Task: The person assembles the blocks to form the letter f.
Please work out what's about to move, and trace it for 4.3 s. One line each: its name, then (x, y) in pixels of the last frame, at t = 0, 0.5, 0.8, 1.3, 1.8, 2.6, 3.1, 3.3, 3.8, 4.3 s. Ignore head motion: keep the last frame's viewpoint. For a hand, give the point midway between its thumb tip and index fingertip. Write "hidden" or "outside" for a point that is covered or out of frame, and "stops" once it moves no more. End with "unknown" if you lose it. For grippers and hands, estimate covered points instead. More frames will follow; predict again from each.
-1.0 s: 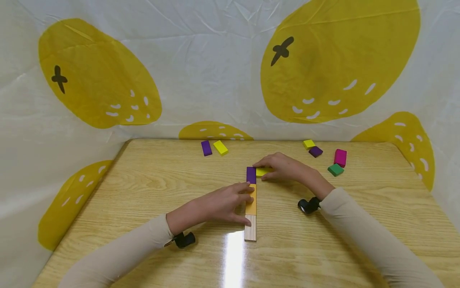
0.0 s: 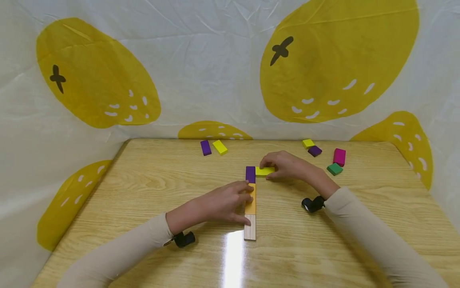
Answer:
purple rectangular block: (206, 147) (206, 147) (206, 147) (206, 147) (206, 147) (206, 148) (209, 148) (214, 149) (235, 150) (243, 159)
yellow rectangular block: (220, 147) (220, 147) (220, 147) (220, 147) (220, 147) (220, 147) (220, 147) (223, 147) (243, 149) (243, 149)
left hand: (255, 214) (255, 214) (256, 213) (255, 213) (254, 209) (209, 149) (214, 148) (218, 150) (240, 152) (247, 161)

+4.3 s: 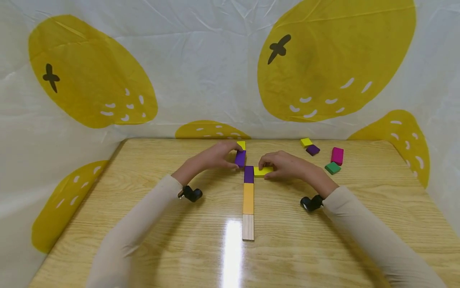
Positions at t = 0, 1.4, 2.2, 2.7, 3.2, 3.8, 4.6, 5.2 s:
purple rectangular block: (241, 158) (234, 168) stops
left hand: (245, 160) (241, 170) stops

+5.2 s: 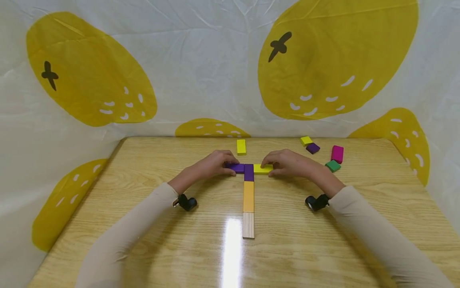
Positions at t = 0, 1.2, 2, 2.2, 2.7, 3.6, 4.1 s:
left hand: (242, 170) (243, 171) (247, 172) (252, 186) (255, 204) (257, 207) (256, 209)
right hand: (270, 173) (271, 174) (271, 173) (271, 173) (268, 170) (260, 156) (248, 149)

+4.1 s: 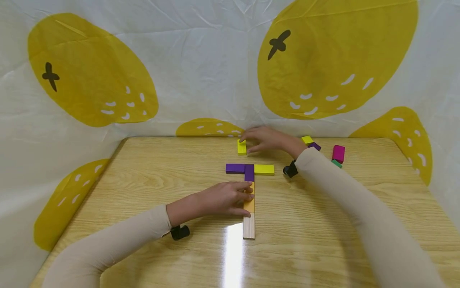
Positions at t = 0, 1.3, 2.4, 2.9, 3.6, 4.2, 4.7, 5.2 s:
yellow rectangular block: (242, 146) (247, 154) stops
right hand: (249, 148) (254, 158) stops

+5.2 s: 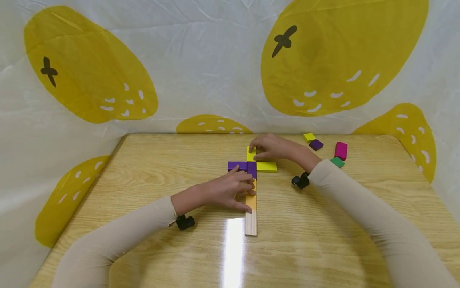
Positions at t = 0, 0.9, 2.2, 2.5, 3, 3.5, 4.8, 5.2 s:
right hand: (257, 157) (262, 158) (264, 159) (262, 159) (262, 159) (261, 157) (327, 144) (346, 157)

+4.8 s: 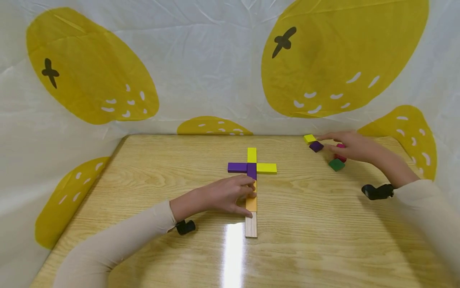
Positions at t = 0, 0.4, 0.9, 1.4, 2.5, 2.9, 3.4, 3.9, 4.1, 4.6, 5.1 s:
magenta rectangular block: (341, 151) (341, 152) (343, 152) (344, 150) (336, 147) (319, 147) (300, 144) (279, 143) (272, 139) (256, 137) (251, 141)
right hand: (327, 145) (346, 158) (345, 159) (348, 157) (345, 153) (329, 155) (308, 152) (287, 148) (279, 144) (261, 142) (256, 143)

